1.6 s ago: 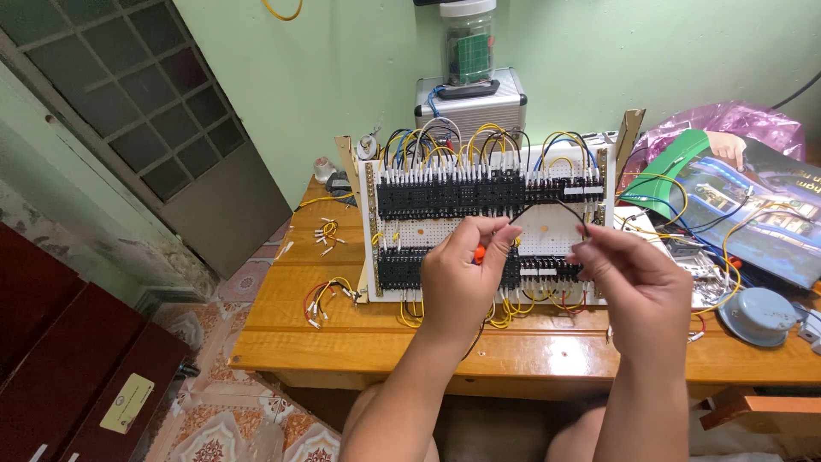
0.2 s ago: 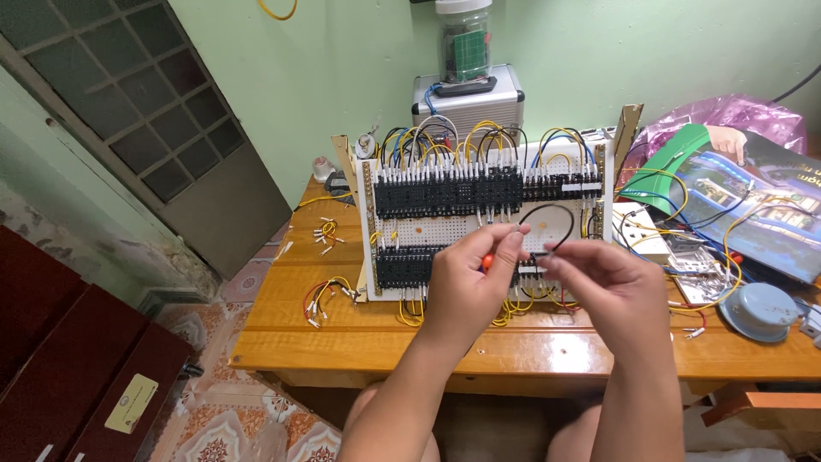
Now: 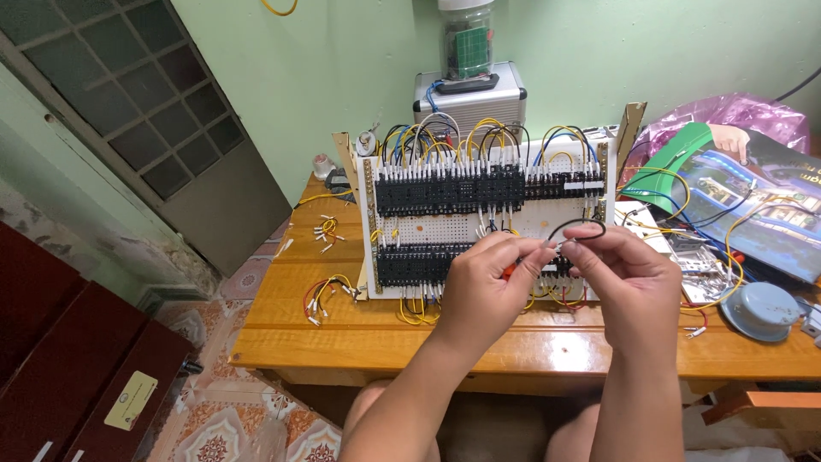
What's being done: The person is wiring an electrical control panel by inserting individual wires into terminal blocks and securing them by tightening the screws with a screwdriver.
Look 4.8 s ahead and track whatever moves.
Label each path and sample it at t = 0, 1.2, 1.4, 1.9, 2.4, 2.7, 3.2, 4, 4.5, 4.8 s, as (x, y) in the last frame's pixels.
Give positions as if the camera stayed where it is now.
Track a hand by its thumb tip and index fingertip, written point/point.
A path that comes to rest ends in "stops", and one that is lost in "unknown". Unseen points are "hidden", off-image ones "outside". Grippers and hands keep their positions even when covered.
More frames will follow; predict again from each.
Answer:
orange and blue screwdriver: (509, 271) (523, 286) (490, 277) (422, 284) (350, 291) (305, 296) (537, 191) (608, 191) (631, 198) (611, 196)
black jumper wire: (589, 222) (599, 230) (508, 238) (335, 253) (334, 282) (347, 284) hidden hidden hidden hidden
left hand: (546, 253)/(547, 249) (572, 286)/(576, 293) (532, 272)/(533, 282) (328, 290)/(341, 302) (322, 296)/(320, 309) (314, 301)/(253, 244) (561, 198)/(536, 166) (629, 197)/(622, 172) (651, 215)/(668, 177) (662, 217)/(655, 170)
right hand: (569, 247)/(574, 242) (617, 233)/(587, 218) (590, 226)/(577, 230) (613, 226)/(601, 228) (624, 221)/(614, 225) (591, 228)/(596, 217) (573, 224)/(581, 225) (588, 210)/(592, 220) (588, 207)/(594, 217) (591, 210)/(597, 214)

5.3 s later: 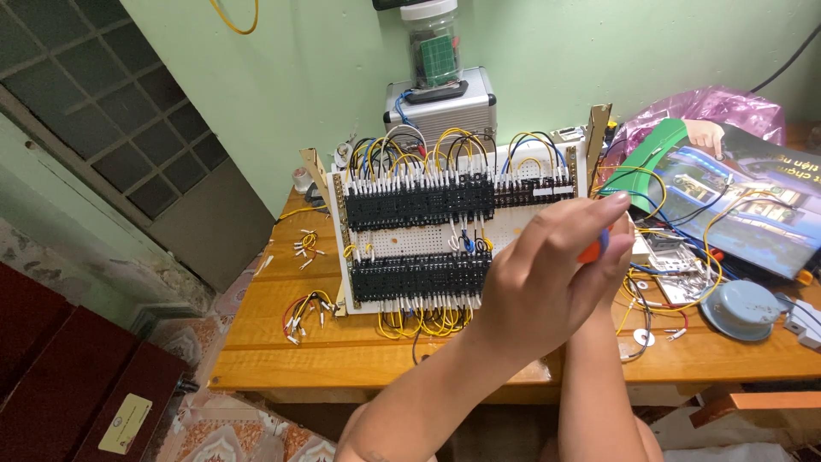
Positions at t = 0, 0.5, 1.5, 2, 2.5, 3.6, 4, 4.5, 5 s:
orange and blue screwdriver: (597, 245) (518, 270) (527, 303) (531, 310) (532, 315) (552, 296) (556, 303) (556, 302) (591, 306)
black jumper wire: hidden (579, 237) (570, 254) (565, 252) (563, 247) (578, 236) stops
left hand: (624, 247)/(614, 207) (540, 281)/(538, 269) (548, 315)/(549, 307) (548, 321)/(540, 302) (551, 322)/(542, 306) (573, 308)/(571, 298) (577, 302)/(574, 283) (576, 299)/(576, 281) (601, 321)/(626, 298)
right hand: (587, 223)/(589, 218) (597, 221)/(600, 223) (594, 218)/(583, 210) (593, 224)/(586, 199) (563, 237)/(585, 199) (555, 250)/(581, 203) (555, 249)/(581, 203) (556, 249)/(582, 205) (559, 247)/(575, 207)

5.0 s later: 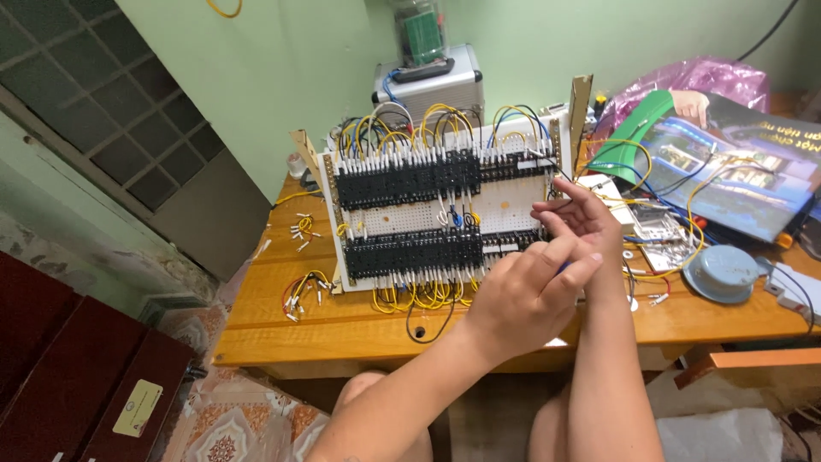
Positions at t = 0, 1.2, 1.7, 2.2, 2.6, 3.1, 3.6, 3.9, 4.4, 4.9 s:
orange and blue screwdriver: (564, 267) (544, 269) (548, 262) (528, 285) hidden hidden hidden hidden hidden hidden
black jumper wire: (557, 208) (542, 220) (541, 219) (501, 232) (462, 243) (436, 237) (435, 240) (421, 257) hidden hidden
left hand: (575, 281)/(595, 256) (577, 303)/(590, 276) (561, 293)/(585, 260) (547, 311)/(542, 284) (459, 258)/(457, 249) (430, 257)/(421, 279) (432, 252)/(421, 279) (411, 245)/(412, 277) (380, 237)/(386, 255) (286, 261)/(280, 293)
right hand: (541, 217)/(556, 177) (543, 202)/(532, 187) (537, 199)/(536, 180) (576, 195)/(597, 158) (478, 251)/(455, 218) (447, 239)/(433, 243) (452, 238)/(437, 240) (439, 270)/(429, 278) (430, 268)/(426, 262) (619, 190)/(620, 187)

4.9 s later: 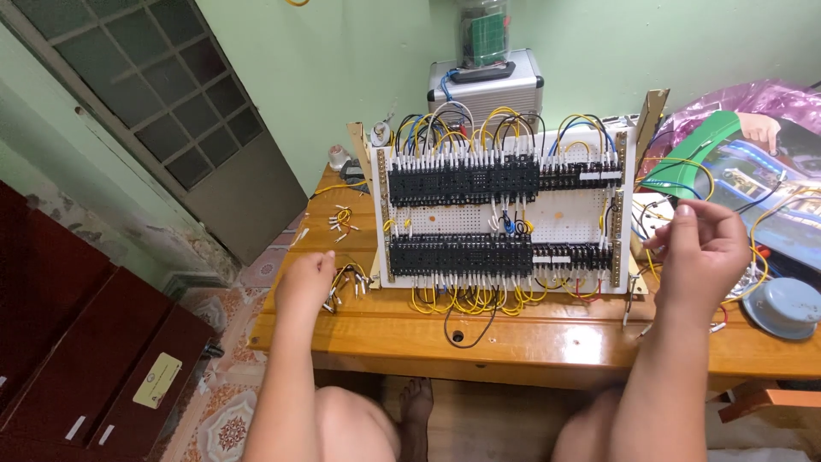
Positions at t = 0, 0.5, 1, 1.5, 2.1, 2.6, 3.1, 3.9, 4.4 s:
orange and blue screwdriver: hidden hidden (466, 242) (617, 189) hidden hidden (651, 180) (560, 259) (547, 267)
left hand: (328, 252)/(320, 282) (344, 259)/(320, 249) (483, 242)/(466, 196) (639, 192)/(627, 180) (667, 194)/(676, 182) (669, 191)/(700, 187) (638, 190)/(728, 149) (581, 270)/(563, 237) (567, 276)/(563, 248)
right hand: (685, 209)/(686, 207) (618, 217)/(635, 204) (605, 224)/(622, 217) (605, 229)/(620, 225) (603, 216)/(620, 208) (601, 223)/(606, 222) (617, 222)/(616, 239) (624, 230)/(667, 172) (622, 232)/(635, 194)

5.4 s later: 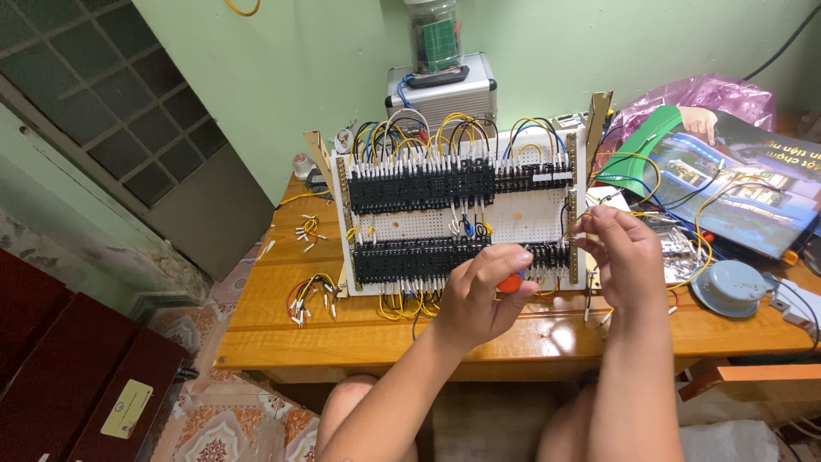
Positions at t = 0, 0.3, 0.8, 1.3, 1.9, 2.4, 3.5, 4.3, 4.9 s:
orange and blue screwdriver: (514, 278) (518, 282) (530, 278) (546, 277) (560, 294) (592, 293) (491, 253) (449, 252) (336, 228)
yellow jumper wire: (584, 216) (594, 216) (583, 216) (593, 210) (575, 211) (580, 209) (595, 217) (501, 233) (383, 192)
left hand: (533, 287)/(528, 258) (537, 291)/(534, 263) (548, 288)/(544, 258) (562, 288)/(555, 258) (577, 306)/(579, 284) (593, 303)/(630, 292) (516, 240)/(513, 227) (480, 240)/(482, 246) (362, 204)/(367, 202)
right hand: (597, 209)/(587, 219) (612, 211)/(595, 212) (566, 234)/(571, 212) (561, 233)/(574, 209) (561, 238)/(563, 204) (567, 234)/(564, 211) (593, 216)/(575, 205) (515, 235)/(516, 226) (537, 225)/(548, 201)

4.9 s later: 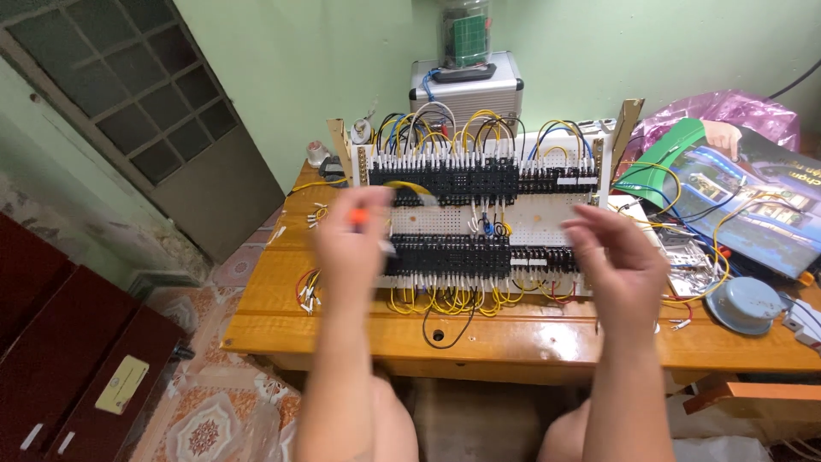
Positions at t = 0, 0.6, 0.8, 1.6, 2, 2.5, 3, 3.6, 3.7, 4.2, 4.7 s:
orange and blue screwdriver: (358, 219) (305, 252) (291, 261) (610, 167) (624, 175) hidden hidden hidden (614, 206) (579, 262) (636, 298)
yellow jumper wire: (407, 186) (326, 268) (333, 271) hidden hidden hidden hidden hidden hidden hidden hidden
black jumper wire: (580, 224) (580, 224) (580, 224) hidden hidden hidden hidden (608, 220) (605, 211) (616, 210) (611, 205)
left hand: (385, 197)/(390, 195) (316, 266)/(303, 265) (314, 284)/(276, 237) (620, 174)/(627, 145) (630, 180)/(646, 160) (653, 191)/(658, 191) (661, 194)/(675, 170) (642, 203)/(671, 173) (633, 215)/(637, 177) (596, 266)/(592, 252) (641, 306)/(661, 302)
right hand: (562, 230)/(575, 208) (593, 223)/(596, 213) (606, 210)/(610, 207) (581, 216)/(586, 206) (584, 212)/(585, 205) (581, 219)/(577, 218) (569, 228)/(569, 228) (591, 214)/(594, 209) stops

